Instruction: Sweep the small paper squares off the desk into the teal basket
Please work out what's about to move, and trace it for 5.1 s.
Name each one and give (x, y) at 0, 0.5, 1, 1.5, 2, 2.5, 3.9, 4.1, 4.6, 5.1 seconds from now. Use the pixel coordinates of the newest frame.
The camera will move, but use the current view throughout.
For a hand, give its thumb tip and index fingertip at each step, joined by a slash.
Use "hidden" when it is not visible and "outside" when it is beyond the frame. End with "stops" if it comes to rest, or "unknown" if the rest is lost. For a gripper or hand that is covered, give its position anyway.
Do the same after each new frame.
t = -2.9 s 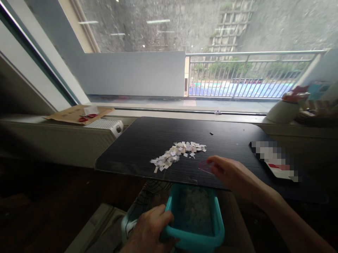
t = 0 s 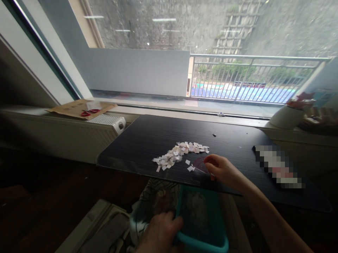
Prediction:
teal plastic basket: (201, 218) (201, 218) (201, 218) (201, 217) (203, 218) (195, 217) (207, 220) (207, 218) (212, 220) (219, 221)
translucent pink plastic scraper: (201, 164) (198, 166) (207, 167) (210, 165) (204, 169) (206, 172) (215, 167) (198, 170) (210, 161) (197, 166)
left hand: (177, 250)/(179, 236) (177, 248)/(179, 236) (176, 247)/(179, 235) (177, 248)/(179, 235) (178, 248)/(180, 235) (168, 241)/(169, 235) (181, 252)/(176, 241) (179, 246)/(179, 234) (187, 251)/(184, 236) (198, 247)/(196, 230)
right hand: (205, 165)/(203, 165) (204, 166)/(201, 167) (213, 165)/(210, 166) (214, 164)/(213, 167) (212, 168)/(211, 171) (214, 172)/(209, 174) (221, 172)/(216, 172) (206, 168)/(201, 170) (214, 163)/(209, 162) (201, 168)/(196, 168)

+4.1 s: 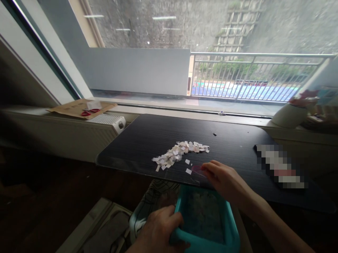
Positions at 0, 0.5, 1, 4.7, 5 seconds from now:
teal plastic basket: (206, 219) (212, 221) (219, 221) (204, 219) (214, 222)
translucent pink plastic scraper: (198, 169) (210, 161) (196, 166) (204, 176) (202, 177)
left hand: (179, 246)/(178, 234) (186, 251)/(184, 236) (198, 247)/(195, 230) (179, 237)/(181, 234) (194, 234)/(194, 232)
right hand: (206, 168)/(201, 170) (213, 163)/(209, 162) (200, 168)/(196, 168) (214, 178)/(209, 178) (213, 178)/(207, 177)

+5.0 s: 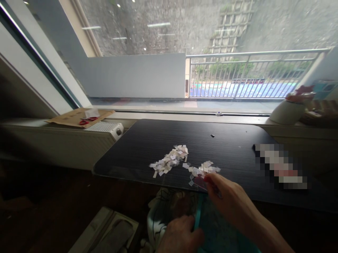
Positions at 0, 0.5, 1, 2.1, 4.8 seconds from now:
teal plastic basket: (217, 228) (218, 229) (216, 230) (235, 232) hidden
translucent pink plastic scraper: (200, 181) (197, 179) (197, 186) (219, 180) (232, 185)
left hand: (196, 242)/(195, 239) (200, 244)/(197, 240) (195, 238)/(193, 237) (204, 242)/(203, 241) unknown
right hand: (211, 182)/(205, 181) (205, 183)/(200, 183) (209, 187)/(202, 187) (229, 185)/(223, 182) (244, 188)/(238, 185)

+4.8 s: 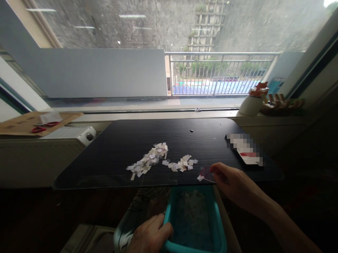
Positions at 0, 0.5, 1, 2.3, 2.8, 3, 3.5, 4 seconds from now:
teal plastic basket: hidden (196, 220) (201, 219) (236, 225) (235, 227) (231, 222) (206, 222) (205, 222)
translucent pink plastic scraper: (207, 174) (204, 171) (212, 180) (201, 177) (200, 181) (200, 170) (205, 170) (203, 174)
right hand: (216, 175)/(212, 174) (213, 173)/(208, 171) (222, 181)/(215, 180) (212, 179)/(206, 179) (211, 181)/(204, 182) (207, 173)/(202, 173) (213, 172)/(208, 172) (213, 176)/(209, 175)

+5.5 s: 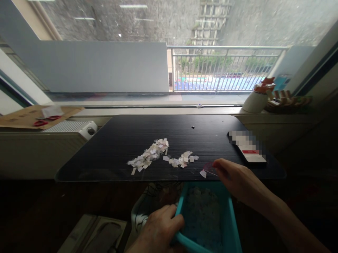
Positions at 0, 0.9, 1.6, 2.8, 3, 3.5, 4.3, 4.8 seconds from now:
teal plastic basket: (206, 216) (226, 219) (208, 216) (205, 216) (203, 215) (205, 215) (207, 215) (223, 218)
translucent pink plastic scraper: (210, 168) (200, 170) (203, 167) (212, 177) (210, 172) (193, 161) (191, 169) (190, 169)
left hand: (176, 243)/(176, 235) (203, 243)/(198, 227) (181, 251)/(178, 237) (173, 244)/(176, 236) (170, 240)/(174, 234) (176, 244)/(177, 233) (179, 251)/(177, 235) (193, 245)/(194, 240)
right hand: (221, 172)/(215, 171) (208, 171)/(202, 172) (210, 167)/(206, 167) (221, 177)/(216, 178) (220, 176)/(214, 176) (202, 162)/(197, 162) (198, 170)/(194, 173) (200, 170)/(196, 174)

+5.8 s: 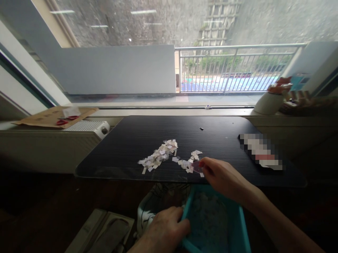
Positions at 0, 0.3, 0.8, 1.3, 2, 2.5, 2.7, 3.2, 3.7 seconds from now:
translucent pink plastic scraper: (198, 167) (209, 163) (206, 162) (203, 160) (207, 165) (200, 164) (203, 166) (199, 170) (204, 171)
left hand: (184, 248)/(183, 238) (185, 246)/(182, 240) (185, 247)/(180, 239) (184, 246)/(182, 238) (185, 244)/(185, 238) (188, 251)/(185, 239) (190, 252)/(188, 239) outside/(188, 240) outside/(189, 240)
right hand: (209, 168)/(205, 171) (217, 164)/(213, 165) (214, 161)/(211, 162) (210, 161)/(207, 163) (219, 168)/(213, 169) (209, 164)/(204, 166) (214, 169)/(208, 170) (209, 169)/(202, 169) (214, 173)/(207, 173)

